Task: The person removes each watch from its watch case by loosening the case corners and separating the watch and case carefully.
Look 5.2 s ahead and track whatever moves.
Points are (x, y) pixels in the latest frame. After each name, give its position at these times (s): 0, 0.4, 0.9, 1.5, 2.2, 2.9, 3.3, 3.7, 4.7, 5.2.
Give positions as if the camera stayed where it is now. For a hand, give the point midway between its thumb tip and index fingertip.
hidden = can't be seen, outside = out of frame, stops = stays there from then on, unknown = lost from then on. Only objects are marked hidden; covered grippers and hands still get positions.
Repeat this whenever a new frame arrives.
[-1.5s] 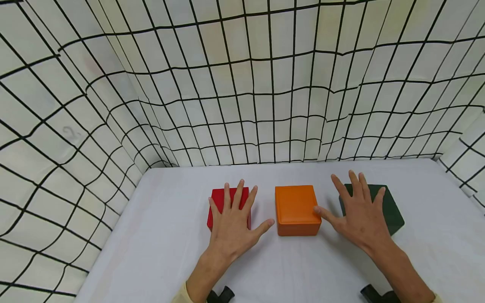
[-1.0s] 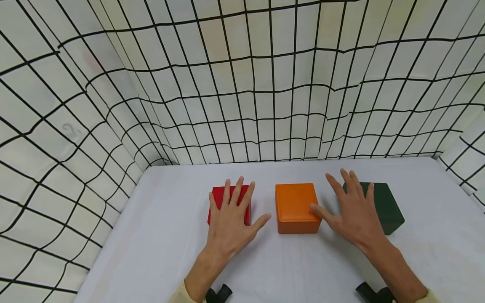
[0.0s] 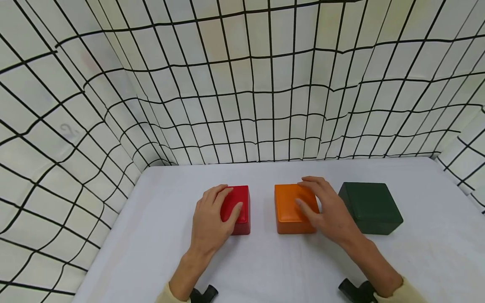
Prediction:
left hand: (228, 197) (220, 198) (216, 199) (214, 199) (214, 205) (213, 209) stops
right hand: (288, 193) (280, 194) (271, 195) (260, 196) (246, 196) (233, 200) (227, 203) stops

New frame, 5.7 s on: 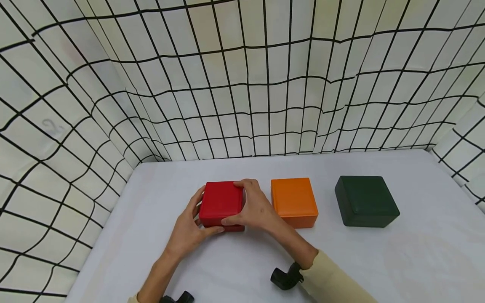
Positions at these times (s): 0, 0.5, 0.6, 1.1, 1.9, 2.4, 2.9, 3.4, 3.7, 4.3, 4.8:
right hand: (220, 200) (219, 197) (219, 196) (219, 192) (219, 187) (219, 185) (220, 182) (214, 183) (210, 186) (209, 184) (211, 179)

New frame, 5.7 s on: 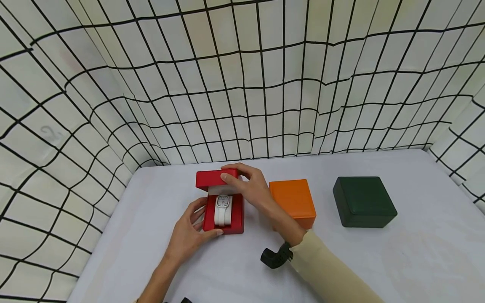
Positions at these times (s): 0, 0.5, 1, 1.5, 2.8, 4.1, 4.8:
right hand: (213, 172) (219, 167) (224, 167) (223, 181) (212, 205) stops

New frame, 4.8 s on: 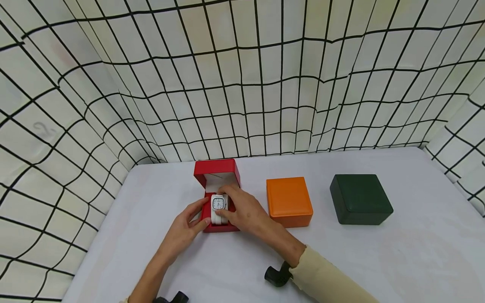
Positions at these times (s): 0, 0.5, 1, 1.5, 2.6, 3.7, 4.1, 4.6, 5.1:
left hand: (201, 208) (200, 206) (200, 208) (200, 208) (200, 207) (195, 197) (202, 195) (204, 197) (204, 199)

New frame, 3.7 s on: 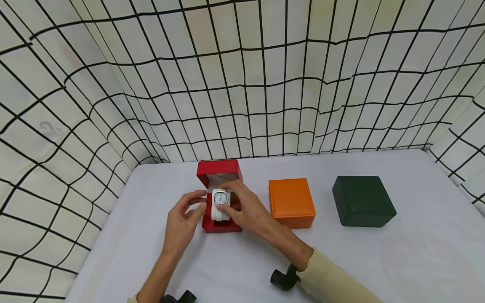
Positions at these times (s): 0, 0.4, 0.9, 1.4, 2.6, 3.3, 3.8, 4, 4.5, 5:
left hand: (198, 197) (205, 196) (207, 197) stops

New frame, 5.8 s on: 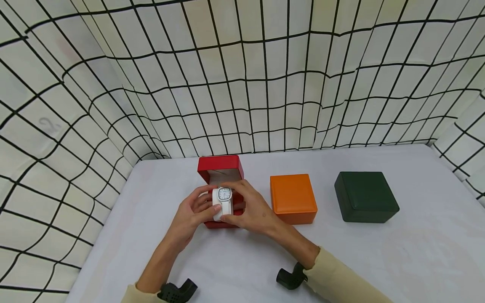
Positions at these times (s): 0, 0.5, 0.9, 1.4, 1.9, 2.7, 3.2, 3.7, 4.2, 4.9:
right hand: (212, 201) (213, 201) (213, 201) (213, 202) (214, 201) (213, 196) (214, 194) (217, 193) stops

